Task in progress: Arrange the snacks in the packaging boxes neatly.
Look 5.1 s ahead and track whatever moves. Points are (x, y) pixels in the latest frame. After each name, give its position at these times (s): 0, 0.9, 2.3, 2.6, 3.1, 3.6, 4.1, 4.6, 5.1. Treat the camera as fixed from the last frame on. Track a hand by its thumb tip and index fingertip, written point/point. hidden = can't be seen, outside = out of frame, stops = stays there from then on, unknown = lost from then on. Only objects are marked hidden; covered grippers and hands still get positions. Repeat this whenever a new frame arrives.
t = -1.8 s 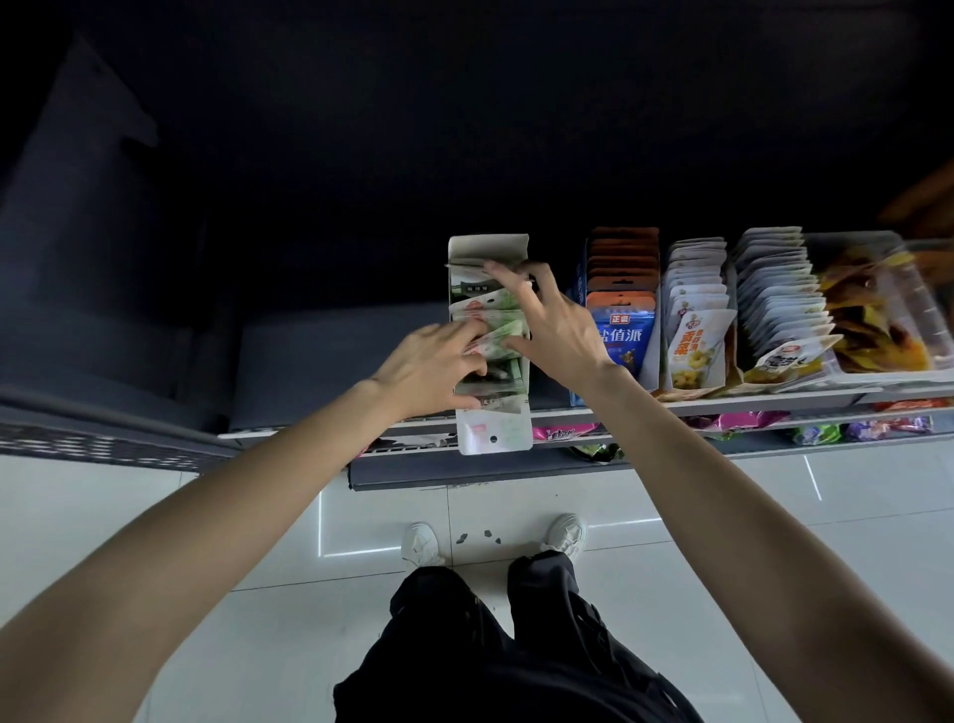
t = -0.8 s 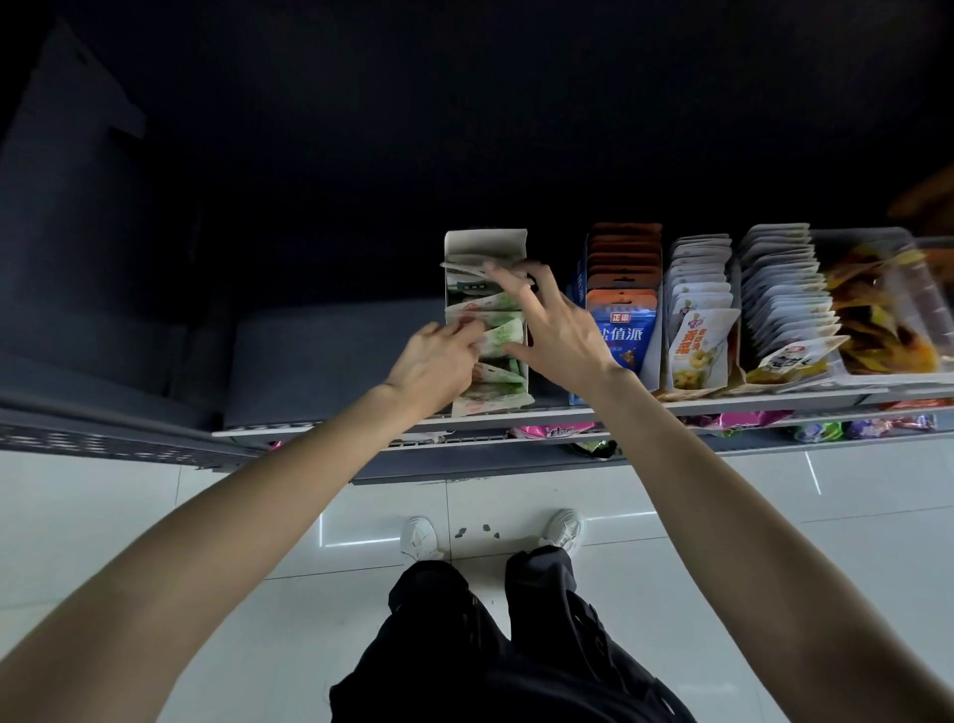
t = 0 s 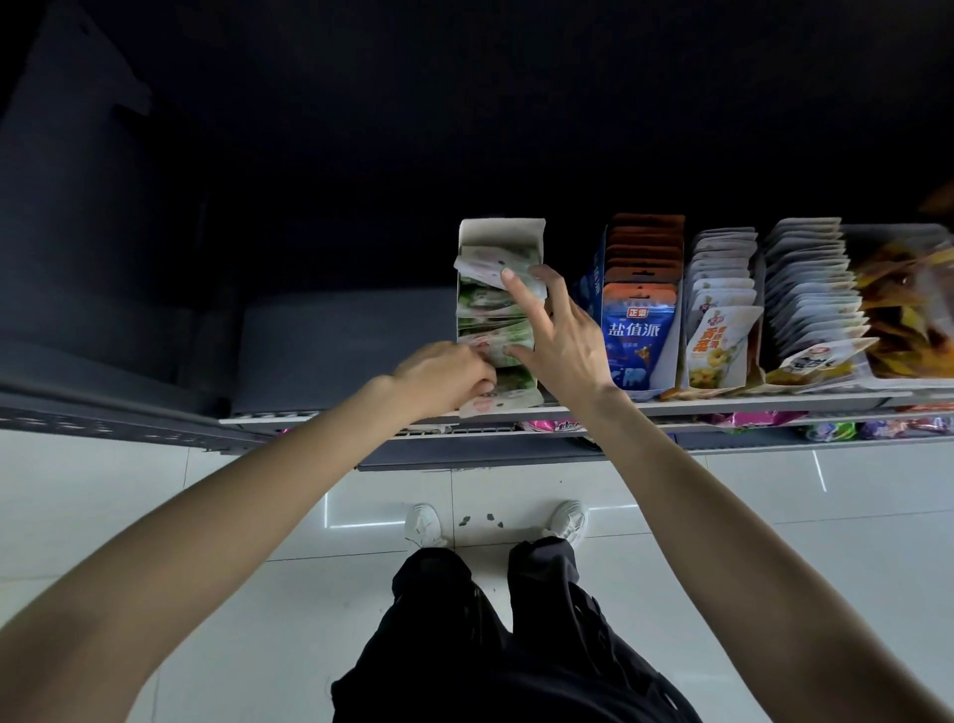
bunch of green and white panda snack packets: (496, 321) (497, 320) (492, 311) (493, 303) (493, 308) (483, 301) (504, 297) (510, 286) (519, 286)
left hand: (494, 383)/(487, 386) (474, 365)/(471, 308) (452, 312)/(443, 279) (480, 335)/(445, 271) (472, 295)/(457, 278) (453, 275)/(442, 245) (493, 320)/(479, 258) (478, 312)/(459, 230) (497, 264)/(490, 196)
right hand: (510, 357)/(512, 267) (507, 358)/(508, 266) (524, 335)/(527, 337) (522, 310)/(542, 277) (530, 251)/(533, 233) (530, 239)/(523, 216) (541, 272)/(537, 234) (538, 297)/(554, 221) (558, 255)/(538, 220)

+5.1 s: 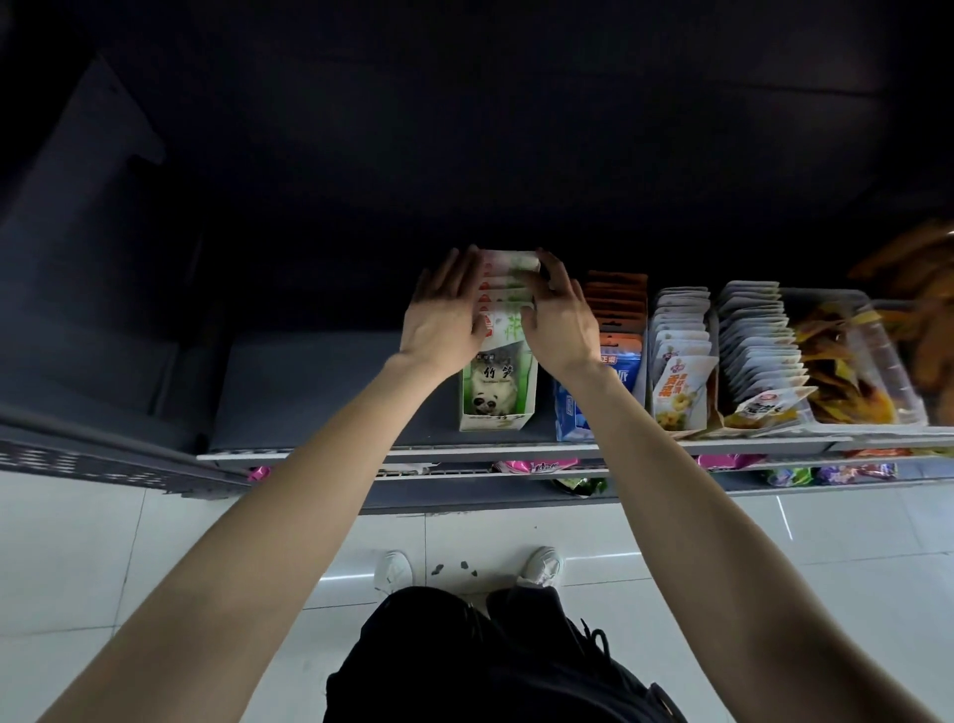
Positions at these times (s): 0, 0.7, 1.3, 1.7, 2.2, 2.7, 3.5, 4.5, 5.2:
white cardboard snack display box: (499, 353) (499, 355) (499, 355) (498, 355) (498, 355) (500, 356) (506, 355) (505, 353) (528, 367)
bunch of green and white panda snack packets: (501, 331) (499, 334) (498, 335) (498, 332) (498, 333) (499, 332) (502, 331) (504, 330) (528, 345)
left hand: (481, 311)/(476, 250) (470, 315)/(476, 246) (488, 311)/(471, 246) (470, 351)/(464, 289) (467, 352)/(464, 289) (466, 348)/(460, 290) (486, 349)/(474, 307) (485, 313)/(458, 288) (498, 361)/(489, 303)
right hand: (537, 304)/(518, 273) (543, 293)/(548, 268) (540, 326)/(536, 291) (519, 315)/(537, 265) (523, 323)/(533, 287) (518, 301)/(531, 271) (523, 322)/(532, 289) (528, 334)/(530, 303) (582, 382)/(563, 324)

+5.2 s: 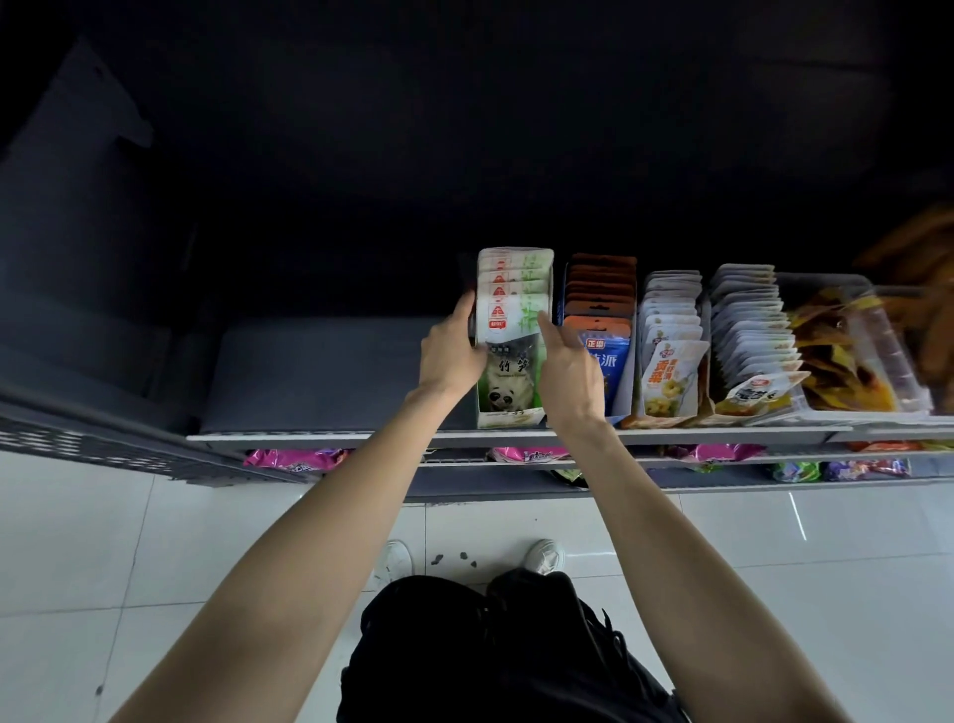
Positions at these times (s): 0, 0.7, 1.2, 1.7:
left hand: (482, 344)/(474, 286) (504, 364)/(489, 290) (488, 408)/(485, 341) (492, 402)/(477, 350)
right hand: (566, 365)/(548, 308) (574, 375)/(565, 315) (572, 394)/(570, 341) (560, 398)/(578, 348)

